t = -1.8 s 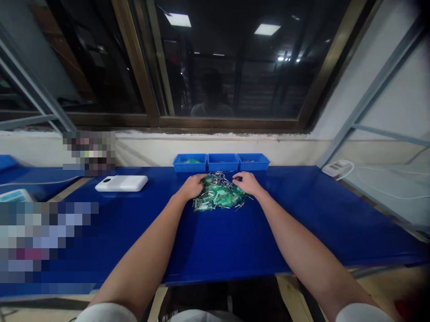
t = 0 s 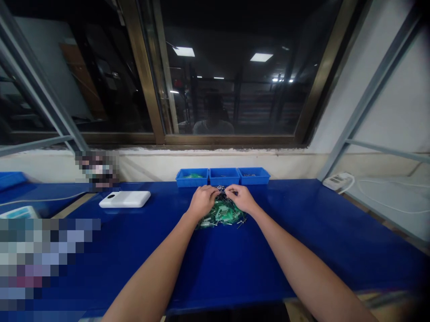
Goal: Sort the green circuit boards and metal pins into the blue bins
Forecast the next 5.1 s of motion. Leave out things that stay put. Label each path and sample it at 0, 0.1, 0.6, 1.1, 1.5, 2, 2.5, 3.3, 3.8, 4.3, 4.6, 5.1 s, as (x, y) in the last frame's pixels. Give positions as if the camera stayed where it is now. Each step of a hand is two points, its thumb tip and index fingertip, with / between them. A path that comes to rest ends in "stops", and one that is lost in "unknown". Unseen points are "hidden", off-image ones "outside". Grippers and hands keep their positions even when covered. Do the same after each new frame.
metal pin: (225, 191) (226, 191) (229, 194) (233, 188) (238, 181) hidden hidden hidden hidden hidden hidden hidden
metal pin: hidden hidden hidden hidden hidden hidden hidden (224, 193) (225, 194) (226, 195) (238, 183) (250, 171)
left hand: (219, 193)/(219, 194) (218, 193)/(218, 195) (222, 194)/(218, 201) (204, 181)/(203, 198) (201, 181)/(200, 188) (203, 189)/(203, 186) (207, 192)/(207, 188) (222, 196)/(222, 196) (222, 197)/(223, 197) (223, 196)/(223, 197) (213, 189)/(213, 186) (205, 189)/(208, 186)
right hand: (226, 193)/(225, 194) (226, 194)/(226, 193) (231, 192)/(230, 196) (233, 193)/(231, 194) (238, 188)/(237, 182) (245, 186)/(248, 172) (234, 197)/(233, 199) (226, 194)/(225, 197) (226, 195)/(227, 197) (227, 194)/(227, 196) (241, 188)/(238, 186) (248, 186)/(251, 172)

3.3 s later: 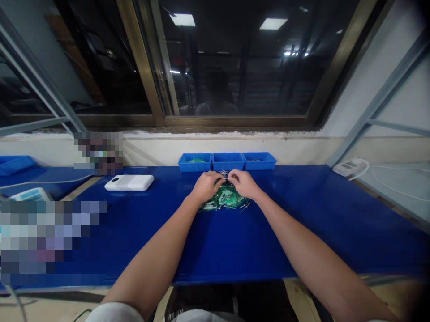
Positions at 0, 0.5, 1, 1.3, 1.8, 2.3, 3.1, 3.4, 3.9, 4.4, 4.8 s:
green circuit board in clear bag: hidden hidden hidden (247, 190) (247, 190) (247, 190) (247, 190) (247, 190) (245, 183) (240, 173) (230, 177)
metal pin: (227, 177) (228, 179) (229, 179) (242, 167) (255, 156) hidden hidden hidden hidden hidden hidden
left hand: (225, 181)/(226, 181) (226, 181)/(226, 181) (226, 180)/(227, 181) (216, 173)/(216, 170) (208, 173)/(211, 170) (208, 174)/(211, 171) (216, 180)/(213, 175) (217, 179)/(213, 174) (216, 178)/(212, 172) (223, 177)/(221, 170) (226, 183)/(229, 172)
right hand: (230, 178)/(228, 181) (230, 179)/(230, 181) (231, 178)/(230, 180) (245, 173)/(242, 171) (252, 171)/(256, 157) (251, 173)/(259, 155) (244, 175)/(242, 177) (243, 181)/(243, 179) (241, 190)/(241, 180) (239, 174)/(242, 168) (234, 179)/(236, 177)

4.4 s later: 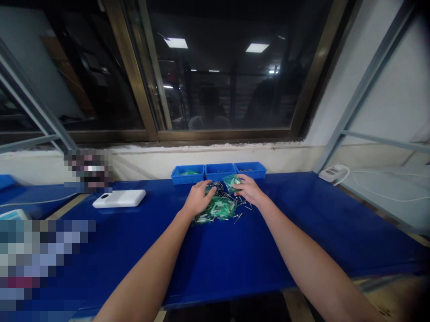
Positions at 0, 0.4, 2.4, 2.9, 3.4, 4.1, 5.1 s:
green circuit board in clear bag: (232, 183) (223, 188) hidden (192, 172) stops
right hand: (231, 185)/(234, 178) (226, 190)/(228, 188) (232, 185)/(230, 187) (232, 181)/(230, 187) (226, 191)/(227, 187) (226, 195)/(223, 196) (220, 190)/(219, 189)

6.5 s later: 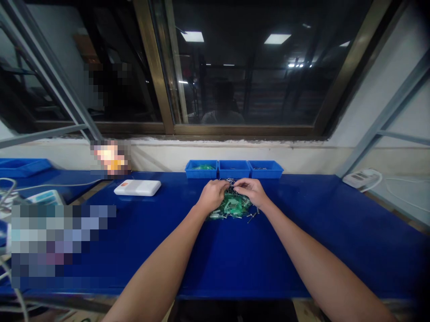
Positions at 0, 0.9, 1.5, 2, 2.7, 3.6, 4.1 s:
metal pin: (233, 186) (255, 169) hidden hidden hidden hidden hidden
left hand: (226, 186)/(231, 188) (204, 176)/(202, 186) (209, 180)/(207, 179) (226, 191)/(221, 182) (228, 191)/(223, 182) (232, 186)/(234, 187) (229, 185)/(231, 184)
right hand: (236, 189)/(234, 187) (256, 178)/(255, 172) (255, 181)/(259, 167) (240, 188)/(242, 186) (239, 189)/(240, 192) (236, 178)/(238, 182) (235, 185)/(235, 186)

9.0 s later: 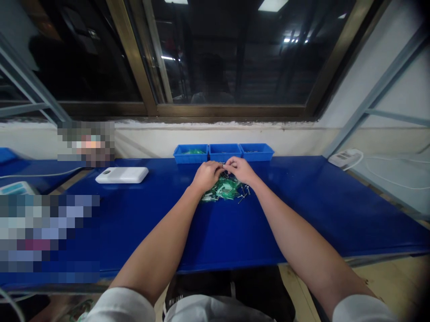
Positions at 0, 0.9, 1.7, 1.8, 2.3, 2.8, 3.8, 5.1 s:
metal pin: (224, 166) (247, 156) hidden hidden hidden hidden hidden hidden
metal pin: hidden hidden hidden hidden hidden (234, 162) (230, 165) (247, 151)
left hand: (223, 170)/(223, 170) (205, 164)/(204, 161) (211, 168)/(207, 164) (213, 169)/(208, 164) (216, 172)/(210, 165) (218, 171)/(216, 165) (220, 171)/(220, 173) (205, 168)/(205, 164)
right hand: (224, 167)/(227, 168) (249, 156)/(246, 158) (248, 162)/(247, 159) (246, 166)/(245, 166) (238, 171)/(241, 173) (235, 163)/(232, 162) (229, 168)/(230, 167) (250, 162)/(250, 153)

